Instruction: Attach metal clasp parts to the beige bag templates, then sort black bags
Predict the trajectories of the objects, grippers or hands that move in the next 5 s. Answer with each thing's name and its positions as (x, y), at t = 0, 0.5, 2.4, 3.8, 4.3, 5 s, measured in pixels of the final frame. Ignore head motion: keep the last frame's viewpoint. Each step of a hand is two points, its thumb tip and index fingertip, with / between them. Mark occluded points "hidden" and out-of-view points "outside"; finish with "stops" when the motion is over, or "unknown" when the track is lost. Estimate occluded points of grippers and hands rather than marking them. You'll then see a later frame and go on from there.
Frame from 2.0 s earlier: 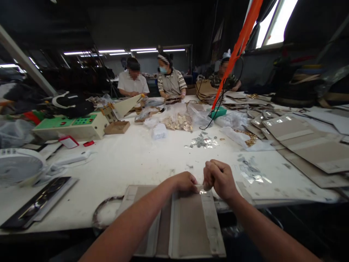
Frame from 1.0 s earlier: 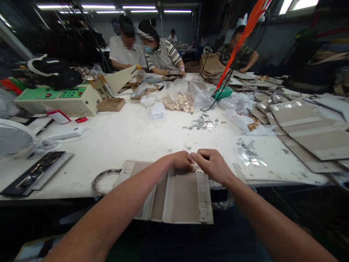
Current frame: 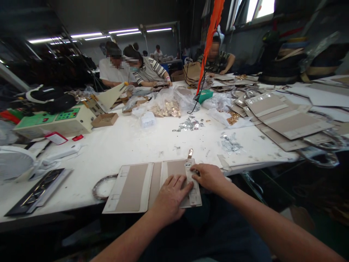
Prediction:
small silver clasp backing plate: hidden hidden (171, 132) (192, 180) stops
left hand: (187, 206)/(193, 184) (185, 206)/(191, 185) (187, 192)/(190, 186) (187, 207)/(192, 185) stops
right hand: (194, 175)/(191, 170) (195, 150)/(194, 150) (173, 133)/(172, 132) (193, 181)/(191, 176) stops

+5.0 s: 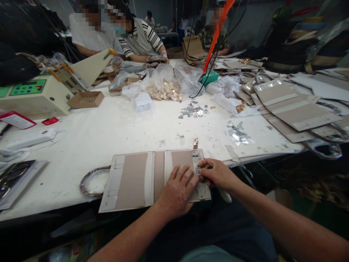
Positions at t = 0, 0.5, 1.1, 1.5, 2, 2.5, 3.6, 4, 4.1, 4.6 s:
beige and brown bag template with handles: (159, 179) (159, 179) (159, 179) (159, 179) (159, 179) (159, 179) (159, 176) (153, 182) (156, 186) (164, 221)
short rod-shaped hand tool: (224, 194) (221, 185) (217, 172) (214, 162) (205, 164) (199, 167) (220, 175) hidden hidden hidden
left hand: (195, 199)/(199, 176) (194, 199)/(200, 176) (194, 200)/(200, 177) (193, 199)/(200, 176) (192, 200)/(200, 177) (192, 200)/(200, 177) (189, 200)/(200, 179) (184, 186)/(189, 170) (173, 196)/(175, 172) outside/(157, 231)
right hand: (200, 171)/(198, 167) (200, 172)/(197, 169) (207, 164)/(205, 164) (227, 137)/(226, 151) (208, 142)/(210, 157) (196, 147)/(203, 162) (226, 160)/(229, 177) (243, 210)/(242, 221) (233, 215)/(226, 214) unknown

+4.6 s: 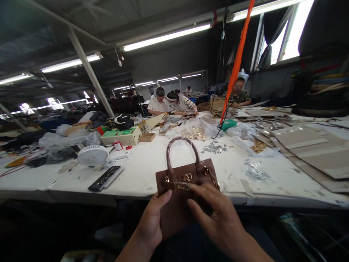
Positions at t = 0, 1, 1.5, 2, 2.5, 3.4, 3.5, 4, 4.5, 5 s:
beige and brown bag template with handles: (182, 202) (185, 199) (227, 185) (241, 194) (224, 198) (235, 190) (236, 189) (231, 189) (226, 190) (220, 186)
small silver clasp backing plate: hidden hidden hidden (221, 185) (205, 198) (203, 194) (203, 194) (203, 191) (204, 192) hidden
left hand: (172, 193)/(178, 187) (170, 194)/(180, 181) (215, 213)/(218, 166) (189, 181)/(197, 170) (201, 199)/(207, 198) unknown
right hand: (192, 202)/(187, 186) (182, 216)/(186, 184) unknown

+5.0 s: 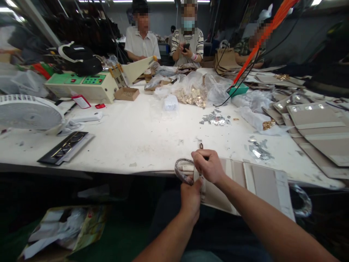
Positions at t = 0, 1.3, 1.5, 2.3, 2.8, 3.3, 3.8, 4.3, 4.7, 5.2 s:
beige and brown bag template with handles: (239, 185) (247, 179) (242, 183) stops
narrow silver backing plate: hidden hidden hidden hidden hidden hidden hidden hidden (253, 143) (202, 157)
right hand: (195, 150)/(203, 166) (204, 159)/(202, 162) (205, 159)/(202, 161) (205, 163)/(200, 165) (205, 164)/(198, 163) (234, 152)/(231, 153) (254, 152)/(251, 155) (257, 151)/(253, 150) (255, 146)/(250, 145) (205, 158)/(201, 157)

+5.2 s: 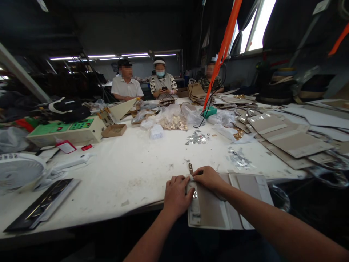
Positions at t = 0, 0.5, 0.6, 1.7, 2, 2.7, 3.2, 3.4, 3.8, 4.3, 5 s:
beige and brown bag template with handles: (229, 202) (229, 202) (229, 202) (231, 199) (227, 197) (226, 198) (226, 197) (227, 196) (226, 195) (228, 196) (236, 198)
short rod-shaped hand tool: hidden hidden hidden (211, 172) (205, 167) (195, 172) (190, 170) (190, 169) (190, 168) (195, 170) (218, 156)
small silver clasp backing plate: (195, 194) (195, 194) (195, 194) (195, 191) (196, 193) (196, 195) (197, 193) (197, 193) (197, 192) (196, 194) (198, 204)
left hand: (192, 189)/(191, 177) (191, 190)/(190, 178) (190, 189)/(189, 178) (190, 179)/(187, 179) (192, 178)/(188, 179) (192, 179)/(188, 180) (192, 179)/(188, 181) (193, 179)/(189, 181) (191, 178)/(189, 181) (189, 178)/(187, 181) (190, 185)/(189, 188)
right hand: (195, 177)/(192, 177) (194, 178)/(193, 178) (194, 178)/(193, 178) (198, 156)/(201, 163) (209, 147)/(213, 160) (192, 152)/(198, 163) (184, 154)/(191, 165) (180, 159)/(188, 169) (189, 153)/(195, 165) (191, 157)/(197, 170) (198, 162)/(201, 163)

